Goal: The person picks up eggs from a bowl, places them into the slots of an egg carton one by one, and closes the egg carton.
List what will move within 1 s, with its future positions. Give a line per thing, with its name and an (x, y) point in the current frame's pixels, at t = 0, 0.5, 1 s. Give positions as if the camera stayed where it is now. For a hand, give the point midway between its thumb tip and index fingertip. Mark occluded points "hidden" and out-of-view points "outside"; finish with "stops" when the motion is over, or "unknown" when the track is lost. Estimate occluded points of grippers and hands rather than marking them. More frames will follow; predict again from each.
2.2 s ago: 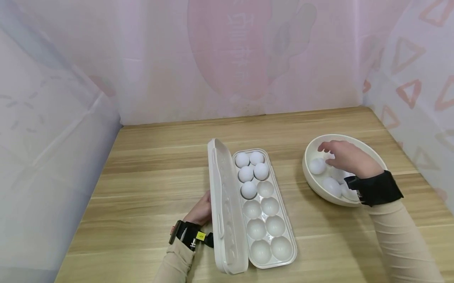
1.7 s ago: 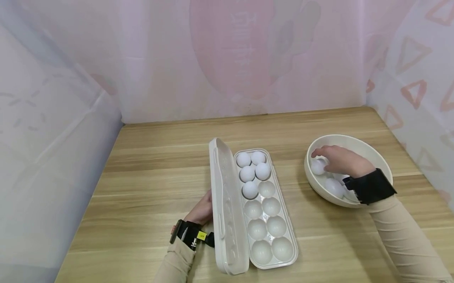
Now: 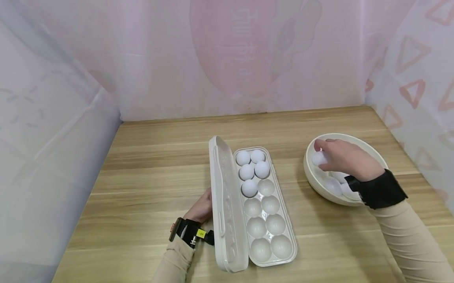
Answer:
white egg: (320, 158) (311, 156) (297, 159)
right hand: (312, 159) (306, 157) (292, 160)

